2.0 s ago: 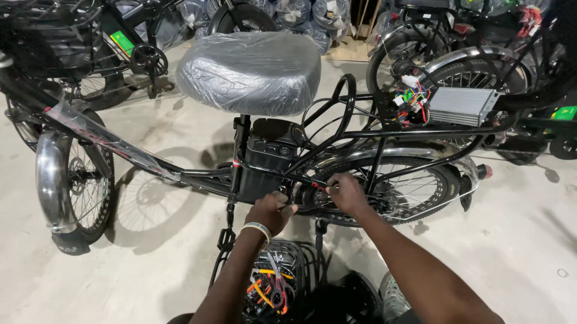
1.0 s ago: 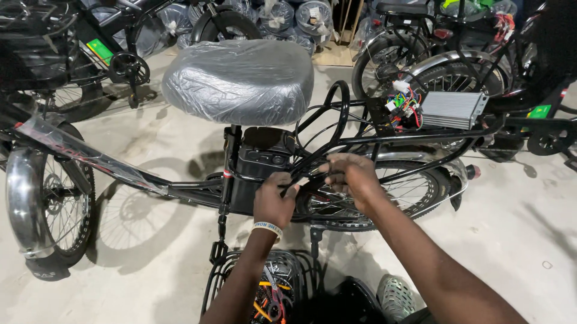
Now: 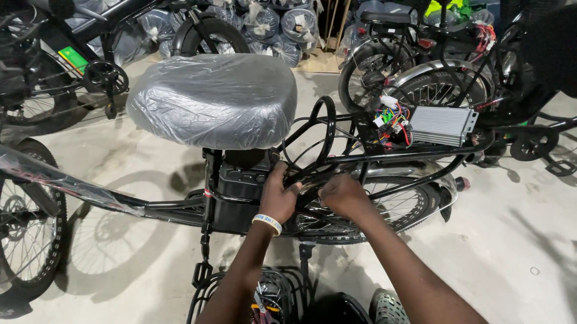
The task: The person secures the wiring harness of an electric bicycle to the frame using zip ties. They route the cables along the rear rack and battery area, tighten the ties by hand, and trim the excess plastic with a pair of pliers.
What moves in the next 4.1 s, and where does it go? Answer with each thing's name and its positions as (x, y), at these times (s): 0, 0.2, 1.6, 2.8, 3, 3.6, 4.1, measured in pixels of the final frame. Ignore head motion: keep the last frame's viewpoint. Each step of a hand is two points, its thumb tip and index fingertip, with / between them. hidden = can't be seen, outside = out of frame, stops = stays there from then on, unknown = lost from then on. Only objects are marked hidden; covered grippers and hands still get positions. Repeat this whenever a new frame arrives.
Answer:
left hand: (300, 181)/(295, 165) (296, 183)/(299, 165) (289, 183)/(286, 168) (306, 181)/(299, 179) (310, 182)/(300, 178) (304, 182)/(293, 175) (303, 184)/(290, 176)
right hand: (322, 191)/(322, 193) (321, 188)/(329, 204) (309, 172)/(306, 167) (323, 172)/(326, 164) (320, 174)/(321, 169) (330, 169)/(329, 161) (340, 148)/(342, 133)

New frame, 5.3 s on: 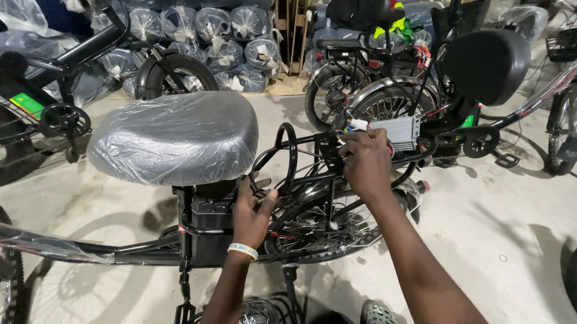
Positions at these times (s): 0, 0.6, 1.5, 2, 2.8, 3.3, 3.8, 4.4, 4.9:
black cable bundle: (281, 183) (283, 182) (286, 182) (295, 183) (300, 179) (301, 179) (306, 178) stops
left hand: (275, 192)/(258, 174) (262, 192)/(267, 179) (266, 188)/(272, 173) (267, 193)/(274, 184) (272, 182)/(275, 176) (276, 181)/(278, 175) (282, 181)/(288, 180) (307, 188)/(300, 178) (292, 197)/(284, 177)
right hand: (352, 152)/(343, 157) (348, 163)/(347, 164) (376, 143)/(369, 144) (362, 160)/(358, 150) (395, 140)/(407, 132) (371, 164)/(383, 144) (409, 141)/(427, 134) (396, 152)/(409, 143) (380, 161)/(392, 168)

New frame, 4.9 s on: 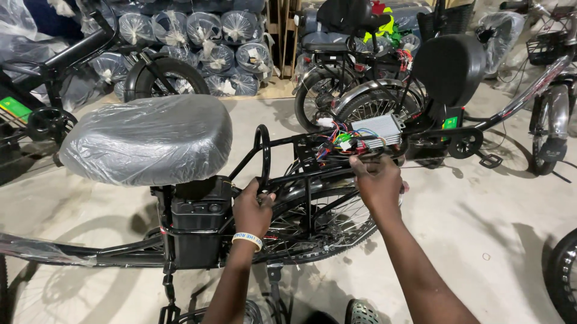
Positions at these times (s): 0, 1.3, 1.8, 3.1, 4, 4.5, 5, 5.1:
black cable bundle: (281, 180) (257, 196) (256, 195) (261, 191) (240, 206) (244, 196) (253, 199) (253, 198)
left hand: (269, 195)/(262, 176) (234, 209)/(243, 189) (238, 215)/(244, 198) (256, 203)/(255, 185) (217, 226)/(225, 215) (241, 213)/(236, 198) (248, 206)/(251, 201) (248, 209)/(253, 201)
right hand: (351, 160)/(363, 167) (268, 194)/(293, 189) (277, 186)/(277, 186) (275, 194)/(275, 189) (261, 196)/(259, 195) (268, 186)/(271, 191) (276, 234)/(280, 234) (276, 241)/(283, 239)

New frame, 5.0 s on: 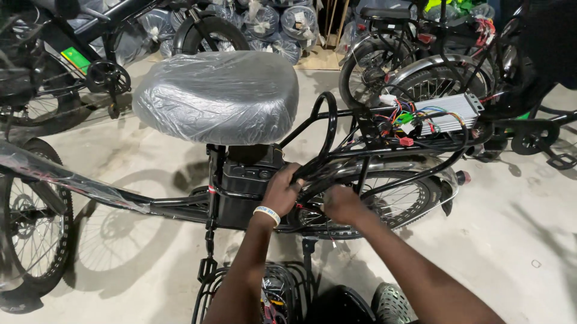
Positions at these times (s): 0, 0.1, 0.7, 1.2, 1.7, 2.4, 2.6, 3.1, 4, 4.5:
white zip tie: hidden hidden hidden hidden hidden hidden hidden (279, 249) (318, 207) (316, 211)
left hand: (303, 178)/(307, 173) (303, 181)/(308, 173) (296, 188)/(303, 167) (294, 186)/(298, 168) (294, 189)/(297, 176) (295, 189)/(295, 172) (293, 188)/(293, 172) (294, 188)/(295, 174) (293, 192)/(293, 180) (295, 192)/(296, 180)
right hand: (324, 210)/(327, 210) (321, 217)/(328, 215) (306, 185)/(311, 185) (301, 188)/(305, 189) (264, 282)/(261, 283) (222, 318)/(224, 319) outside (283, 269)/(286, 264) (335, 225)/(334, 215) (338, 232)/(331, 224)

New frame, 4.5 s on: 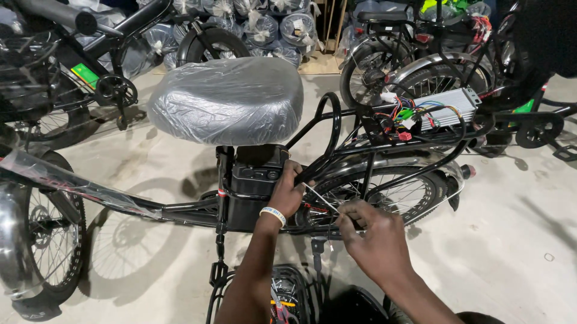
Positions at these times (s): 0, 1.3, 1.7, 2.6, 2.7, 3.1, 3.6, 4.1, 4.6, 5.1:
white zip tie: (323, 199) (318, 201) (318, 201) (309, 202) (311, 200) (309, 200) (306, 197) (309, 185) stops
left hand: (301, 186)/(302, 174) (300, 186)/(301, 174) (310, 184)/(303, 170) (308, 185)/(314, 167) (308, 186)/(314, 168) (299, 187)/(296, 173) (306, 186)/(304, 175) (305, 182)/(306, 171) stops
right hand: (345, 218)/(338, 210) (342, 220)/(337, 217) (338, 226)/(331, 219) (307, 229)/(309, 226) (309, 224)/(312, 223) (316, 218)/(317, 217) (311, 207)/(310, 206) (320, 182)/(322, 173) (316, 179)/(320, 175) (321, 213)/(323, 200)

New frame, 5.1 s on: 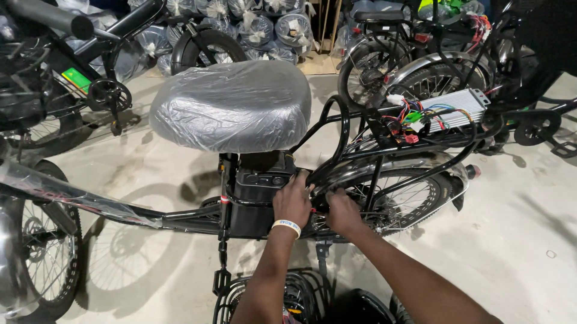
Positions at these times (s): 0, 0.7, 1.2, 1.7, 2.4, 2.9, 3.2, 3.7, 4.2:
white zip tie: (313, 189) (314, 188) (315, 185) (313, 186) (313, 187) (322, 185) (324, 185) (336, 181) (321, 189)
right hand: (327, 217)/(328, 203) (329, 187)/(324, 191) (318, 179)/(319, 178) (321, 183)/(316, 178) (325, 172)/(324, 155) (337, 178)/(332, 179) (334, 193)/(333, 194) (338, 194)/(339, 187) (321, 186)/(333, 192)

